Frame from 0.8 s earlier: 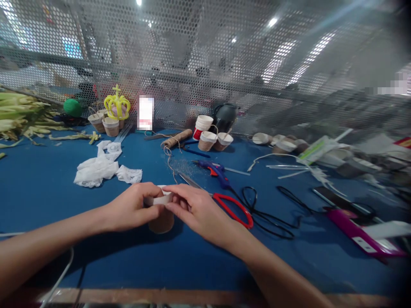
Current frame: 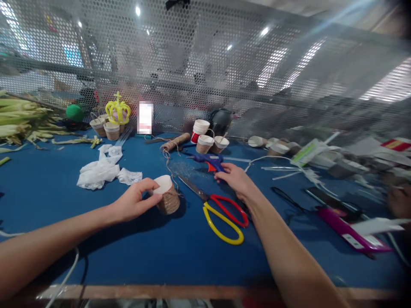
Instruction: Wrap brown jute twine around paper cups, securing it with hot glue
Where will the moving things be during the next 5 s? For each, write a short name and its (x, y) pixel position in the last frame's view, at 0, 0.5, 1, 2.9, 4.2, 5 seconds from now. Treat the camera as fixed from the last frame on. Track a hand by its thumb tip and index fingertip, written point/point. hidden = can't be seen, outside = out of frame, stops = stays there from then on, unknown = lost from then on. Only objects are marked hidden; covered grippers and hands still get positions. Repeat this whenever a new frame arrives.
twine-wrapped paper cup: (167, 195) (165, 193) (164, 186) (165, 183) stops
blue hot glue gun: (211, 162) (207, 173) (199, 192) (202, 193) stops
left hand: (161, 195)/(159, 198) (160, 191)/(159, 196) (160, 183)/(157, 190) (160, 190)/(165, 186) (160, 189)/(161, 163) (159, 189)/(163, 163)
right hand: (213, 172)/(212, 170) (194, 184)/(194, 185) (191, 196)/(194, 200) (196, 195)/(199, 201) (195, 200)/(204, 205) (195, 196)/(202, 203)

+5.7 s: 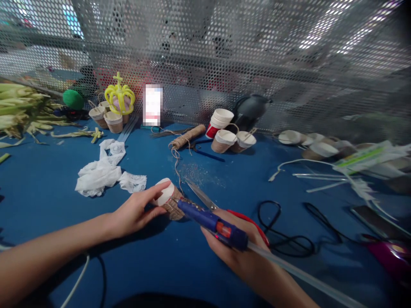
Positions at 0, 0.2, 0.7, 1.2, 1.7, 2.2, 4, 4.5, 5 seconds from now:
blue hot glue gun: (216, 225) (213, 227) (213, 228) (216, 225) (217, 223) (217, 223) hidden (226, 166) (215, 164)
left hand: (164, 207)/(170, 181) (162, 208)/(169, 181) (163, 208)/(169, 181) (163, 209)/(169, 182) (162, 208)/(170, 183) (162, 209)/(170, 183) (162, 207)/(169, 182) (163, 200)/(163, 196) (166, 196)/(167, 196)

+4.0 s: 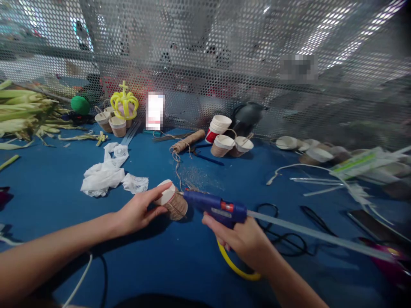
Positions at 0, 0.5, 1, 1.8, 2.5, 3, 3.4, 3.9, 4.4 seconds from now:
twine-wrapped paper cup: (173, 201) (170, 198) (172, 194) (176, 186) (181, 196) (181, 199) (181, 200) (183, 202) (183, 203)
blue hot glue gun: hidden (224, 169) (214, 167) stops
left hand: (164, 207)/(170, 183) (165, 201)/(165, 197) (168, 197)/(168, 197) (172, 194)/(163, 196) (175, 199)/(171, 202) (175, 201)/(175, 202) (175, 203)/(176, 203) stops

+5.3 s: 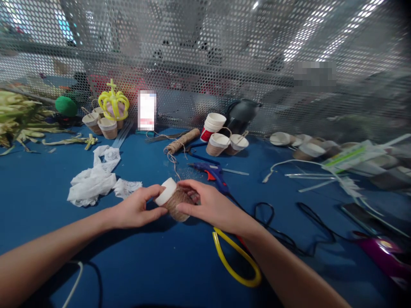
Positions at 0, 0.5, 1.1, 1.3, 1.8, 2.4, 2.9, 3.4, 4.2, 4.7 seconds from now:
twine-wrapped paper cup: (174, 200) (168, 193) (167, 191) (167, 192) (164, 189) stops
blue hot glue gun: (213, 171) (213, 171) (209, 170) (210, 157) (205, 184) (198, 192) (198, 192) (199, 192) (196, 196) (196, 194)
left hand: (166, 209)/(170, 204) (165, 201)/(160, 204) (163, 201)/(157, 205) (162, 204)/(157, 206) (161, 198)/(155, 201) (161, 197)/(158, 198) (162, 197)/(163, 194) stops
right hand: (177, 206)/(174, 185) (184, 198)/(185, 184) (214, 179)/(216, 179) (213, 172)/(213, 169) (199, 194)/(205, 204) (195, 199)/(200, 207) (196, 199)/(199, 207) (196, 200)/(198, 208) stops

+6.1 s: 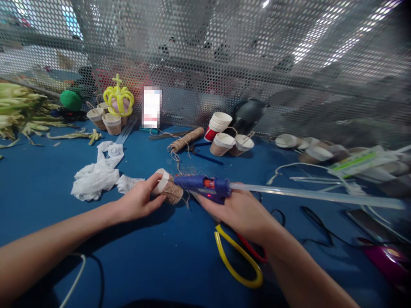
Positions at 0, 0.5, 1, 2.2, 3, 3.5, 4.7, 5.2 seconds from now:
blue hot glue gun: (206, 186) (205, 188) (205, 180) (205, 188) (205, 180) (207, 187) (215, 173) (224, 176)
right hand: (203, 194)/(203, 201) (203, 195)/(204, 205) (202, 189)/(208, 198) (202, 198)/(207, 207) (202, 188)/(207, 197) (203, 196)/(208, 206) (217, 171)/(230, 186) (179, 197)/(182, 199)

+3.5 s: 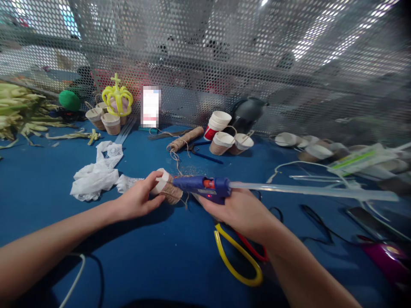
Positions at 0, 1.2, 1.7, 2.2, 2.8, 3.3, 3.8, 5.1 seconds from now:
twine-wrapped paper cup: (168, 187) (167, 186) (167, 186) (173, 201) (175, 207) (176, 218) (177, 224) (171, 214)
blue hot glue gun: (206, 187) (215, 172) (224, 175) stops
left hand: (164, 197)/(168, 179) (164, 196)/(166, 178) (162, 195)/(167, 181) (167, 207)/(175, 197) (168, 210)/(177, 201) (167, 219)/(177, 206) (166, 225)/(174, 211) (173, 213)/(173, 215)
right hand: (202, 195)/(207, 205) (217, 171)/(229, 185) (179, 197)/(182, 198) (187, 186)/(191, 195) (187, 188)/(192, 197) (186, 192)/(176, 185) (189, 199)/(177, 194) (178, 205)/(176, 209)

